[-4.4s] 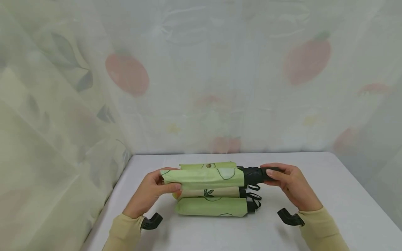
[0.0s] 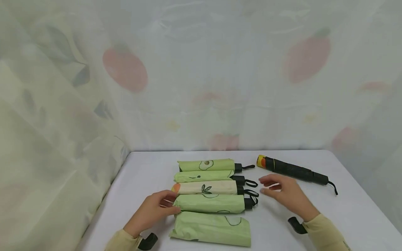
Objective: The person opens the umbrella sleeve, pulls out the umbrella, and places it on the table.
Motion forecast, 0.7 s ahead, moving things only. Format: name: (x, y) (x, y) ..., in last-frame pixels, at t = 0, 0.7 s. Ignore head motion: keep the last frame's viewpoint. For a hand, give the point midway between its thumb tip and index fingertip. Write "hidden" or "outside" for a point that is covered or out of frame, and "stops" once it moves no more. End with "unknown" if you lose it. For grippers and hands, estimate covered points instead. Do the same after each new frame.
right hand: (257, 186) (240, 211)

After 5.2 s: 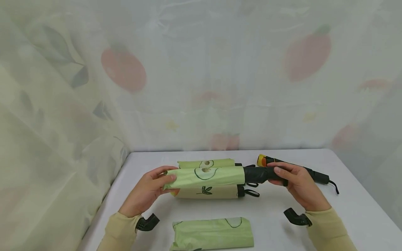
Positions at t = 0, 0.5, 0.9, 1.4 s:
right hand: (268, 168) (271, 167) (274, 166) (279, 166)

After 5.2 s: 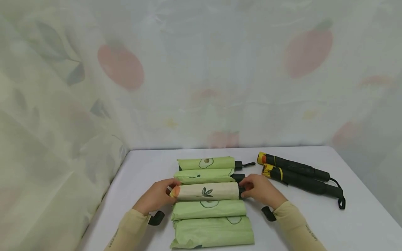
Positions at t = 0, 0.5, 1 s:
cream leaf-print umbrella sleeve: (206, 192) (205, 187) (203, 174)
black folded umbrella with pale green tip: (242, 190) (242, 185) (247, 171)
left hand: (174, 196) (173, 192) (170, 177)
right hand: (236, 193) (236, 188) (238, 172)

